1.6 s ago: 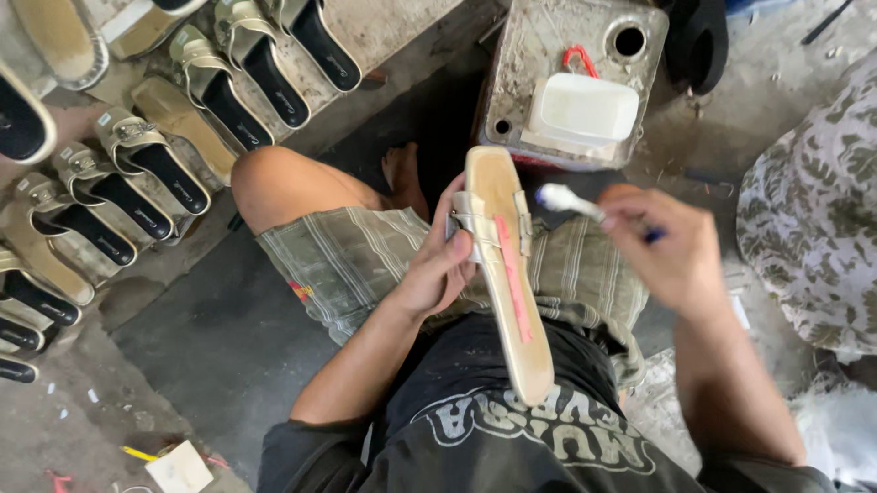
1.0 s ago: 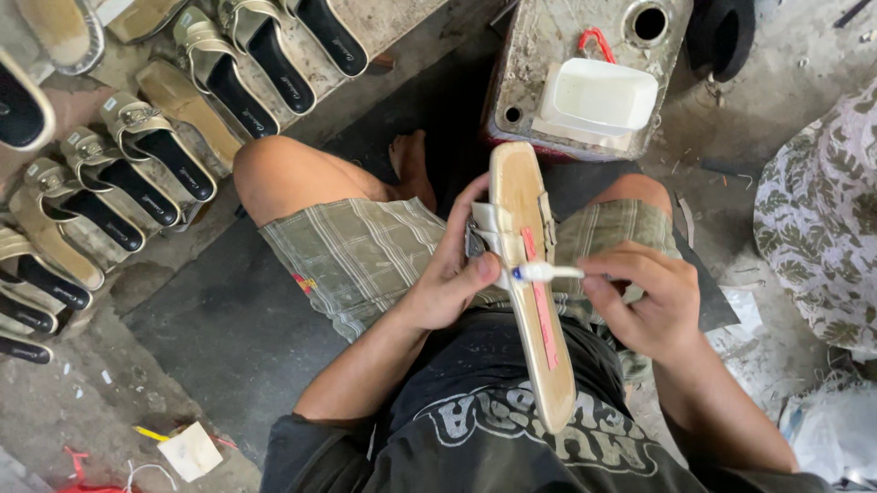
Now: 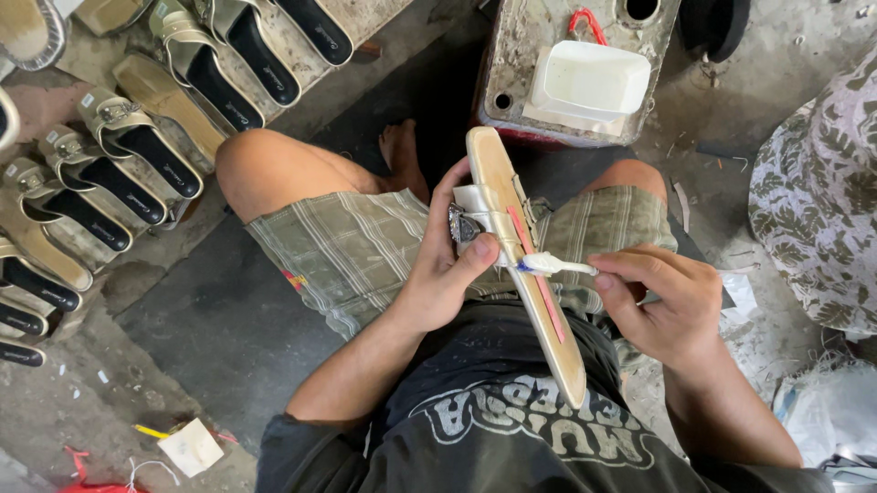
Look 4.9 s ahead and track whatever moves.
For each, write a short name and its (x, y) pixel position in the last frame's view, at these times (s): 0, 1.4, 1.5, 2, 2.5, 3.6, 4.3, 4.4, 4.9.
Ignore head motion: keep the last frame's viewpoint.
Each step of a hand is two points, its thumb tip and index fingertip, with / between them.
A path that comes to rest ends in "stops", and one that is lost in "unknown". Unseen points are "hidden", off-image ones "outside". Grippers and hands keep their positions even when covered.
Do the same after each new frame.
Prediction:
white and blue toothbrush: (578, 268) (690, 138) (658, 89) (647, 93) (538, 254) (566, 276) (598, 206) (599, 209) (596, 233)
gold slide sandal with tan sole: (522, 274) (540, 180) (490, 186) (470, 210) (500, 230) (504, 204) (551, 250) stops
left hand: (491, 244)/(471, 162) (524, 228)/(486, 155) (515, 224)/(466, 154) (494, 219)/(457, 187) (509, 236)/(477, 224) (511, 218)/(486, 167) (544, 325)/(542, 187) (544, 329)/(543, 188) (530, 335)/(528, 183)
right hand: (601, 272)/(602, 259) (668, 165)/(675, 153) (660, 113)/(668, 97) (663, 113)/(665, 101) (561, 261)/(552, 245) (578, 281)/(578, 270) (605, 220)/(612, 208) (608, 219)/(616, 208) (601, 237)/(610, 231)

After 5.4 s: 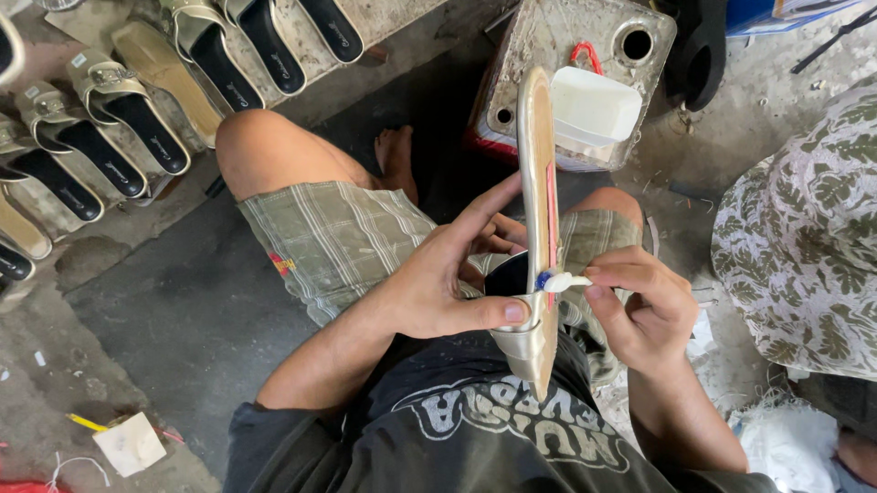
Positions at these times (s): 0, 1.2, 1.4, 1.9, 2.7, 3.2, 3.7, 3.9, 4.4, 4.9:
white and blue toothbrush: (584, 281) (605, 110) (614, 117) (536, 242) (541, 281) (548, 273) (565, 229) (541, 299) (702, 181) (679, 146)
gold slide sandal with tan sole: (539, 240) (474, 198) (467, 192) (495, 186) (503, 189) (505, 193) (518, 218) (488, 203) (479, 199) (538, 249)
left hand: (518, 317)/(520, 173) (442, 190)/(478, 175) (439, 189)/(468, 167) (482, 207)/(494, 162) (477, 199)/(493, 161) (481, 205)/(495, 165) (492, 221)/(514, 186) (470, 203)/(507, 178) (495, 247)/(516, 193) (550, 268)/(583, 176)
right hand: (590, 282)/(597, 274) (622, 127)/(623, 118) (632, 129)/(631, 120) (554, 253)/(553, 237) (556, 277)/(558, 267) (568, 276)/(563, 263) (580, 247)/(581, 233) (561, 291)/(563, 282) (640, 202)/(631, 200) (655, 200)/(623, 183)

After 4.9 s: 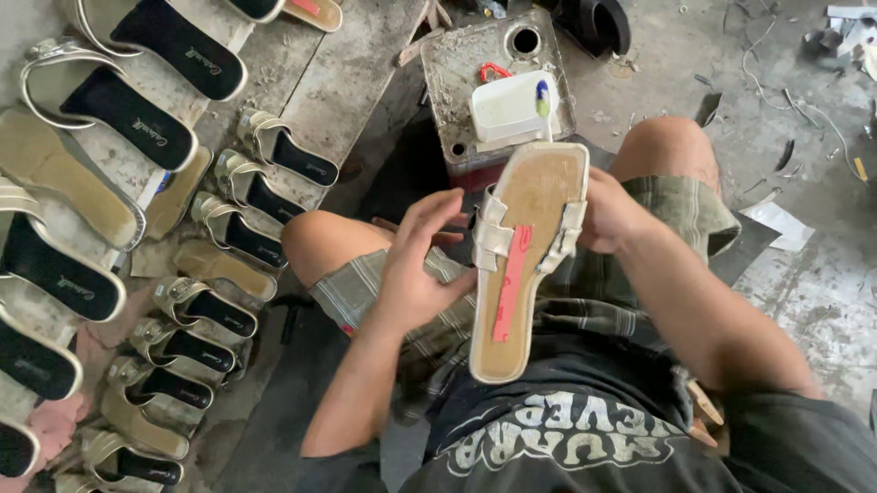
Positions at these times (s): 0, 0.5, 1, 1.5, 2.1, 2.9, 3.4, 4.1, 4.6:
white and blue toothbrush: (548, 126) (531, 100) outside (669, 10) (662, 36) (528, 105) (511, 198) (498, 218) (506, 231)
gold slide sandal with tan sole: (523, 257) (510, 219) (302, 65) (302, 65) (302, 65) (302, 65) hidden hidden hidden
gold slide sandal with tan sole: (293, 151) (293, 151) (293, 151) (293, 151) (299, 152) (466, 274) (441, 218) (459, 218) (468, 228)
left hand: (488, 271)/(456, 195) (463, 203)/(446, 137) (281, 62)/(248, 32) (302, 26)/outside (254, 106)/(233, 88) (392, 218)/(443, 206) (457, 259)/(404, 214) (476, 261)/(436, 231) (483, 264)/(434, 221)
right hand: (557, 173)/(531, 173) (531, 96)/(513, 119) outside/(658, 8) (648, 59)/(649, 95) (646, 34)/(650, 50) (545, 110)/(540, 104) (525, 202)/(515, 188) (513, 225)/(503, 213) (516, 232)/(508, 221)

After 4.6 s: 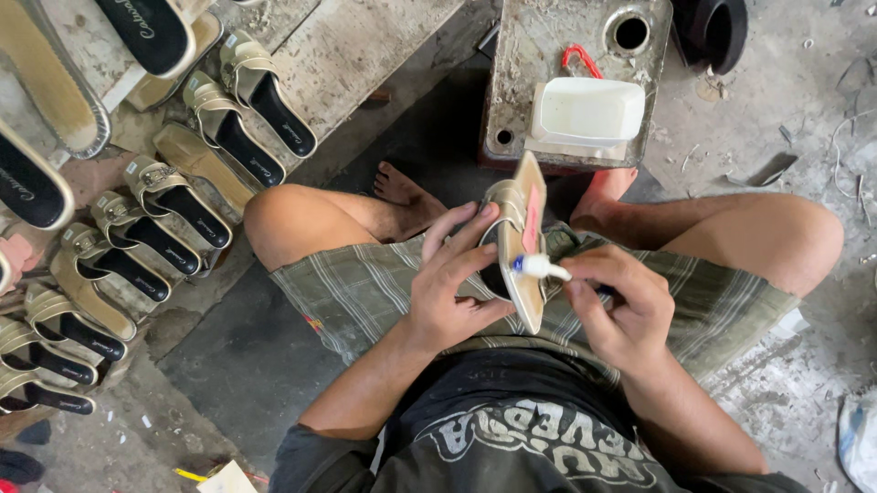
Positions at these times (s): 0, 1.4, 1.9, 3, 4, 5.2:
white and blue toothbrush: (563, 274) (575, 278) (606, 300) (568, 244) (574, 263) (580, 272)
gold slide sandal with tan sole: (519, 242) (557, 313) (558, 319) (537, 306) (538, 319) (540, 311)
left hand: (525, 296)/(492, 244) (526, 338)/(522, 231) (504, 298)/(517, 221) (505, 279)/(496, 194) (501, 281)/(490, 200) (502, 274)/(481, 197)
right hand: (573, 277)/(571, 266) (589, 275)/(590, 267) (616, 287)/(613, 275) (585, 248)/(581, 235) (589, 262)/(590, 254) (600, 271)/(603, 260)

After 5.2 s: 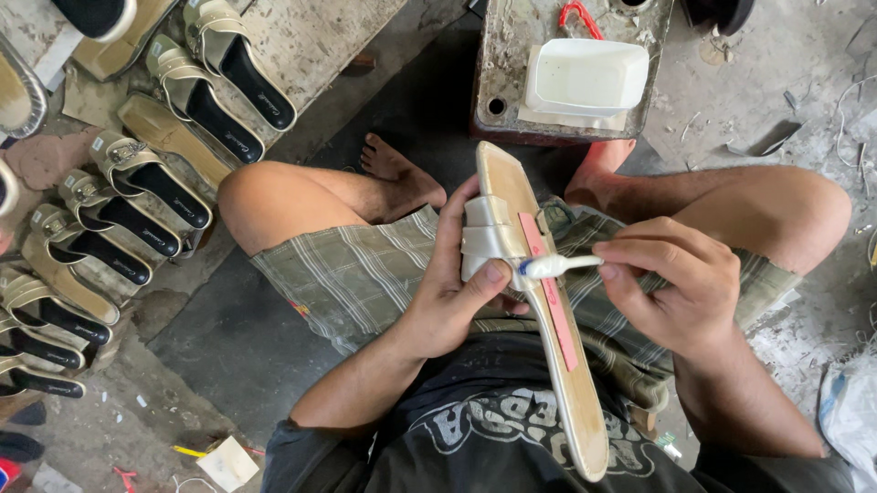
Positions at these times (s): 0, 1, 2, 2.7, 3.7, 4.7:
white and blue toothbrush: (584, 260) (588, 265) (627, 177) (628, 175) (533, 300) (700, 266)
gold slide sandal with tan sole: (540, 301) (534, 283) (483, 254) (473, 198) (471, 186) (542, 147)
left hand: (501, 266)/(477, 178) (490, 251)/(454, 170) (438, 212)/(468, 171) (428, 166)/(487, 158) (419, 163)/(450, 138) (522, 215)/(431, 134)
right hand: (605, 259)/(609, 247) (608, 267)/(612, 253) (634, 184)/(639, 182) (655, 178)/(653, 170) (549, 290)/(548, 280) (615, 216)/(648, 212)

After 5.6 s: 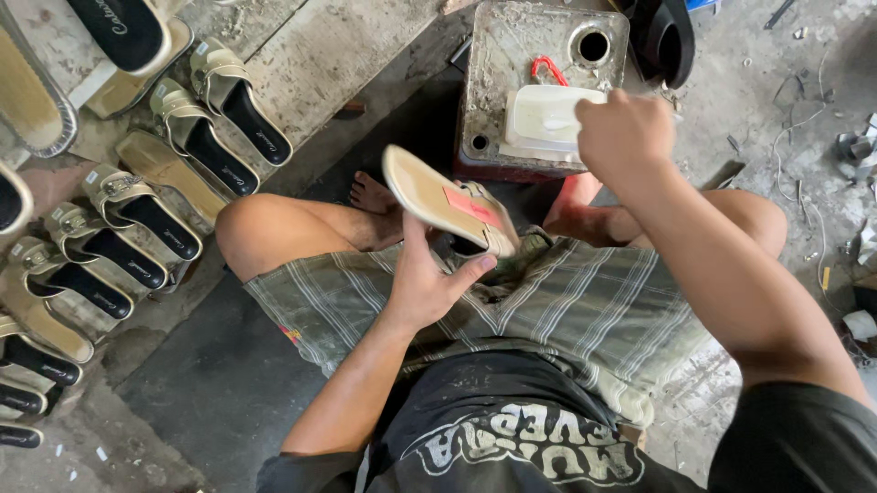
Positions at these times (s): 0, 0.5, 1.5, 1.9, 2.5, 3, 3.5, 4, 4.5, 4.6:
white and blue toothbrush: (573, 122) (545, 271) (548, 260) (556, 237) (561, 275) (571, 294) (540, 275) (575, 129) (557, 241) (544, 247)
gold slide sandal with tan sole: (455, 208) (470, 233) (508, 244) (526, 273) (517, 264) (519, 267) (475, 240) (474, 226) (492, 218) (506, 222)
left hand: (490, 260)/(438, 190) (482, 240)/(453, 224) (519, 304)/(501, 220) (531, 354)/(515, 239) (516, 347)/(500, 228) (504, 342)/(502, 230) (439, 260)/(457, 210) (435, 232)/(458, 227) (481, 281)/(483, 249) (493, 292)/(495, 257)
right hand: (591, 128)/(590, 124) (560, 274)/(550, 260) (559, 267)/(554, 255) (568, 248)/(565, 235) (568, 277)/(564, 268) (587, 280)/(582, 274) (563, 266)/(561, 256) (590, 128)/(589, 122) (573, 245)/(566, 230) (561, 249)/(554, 238)

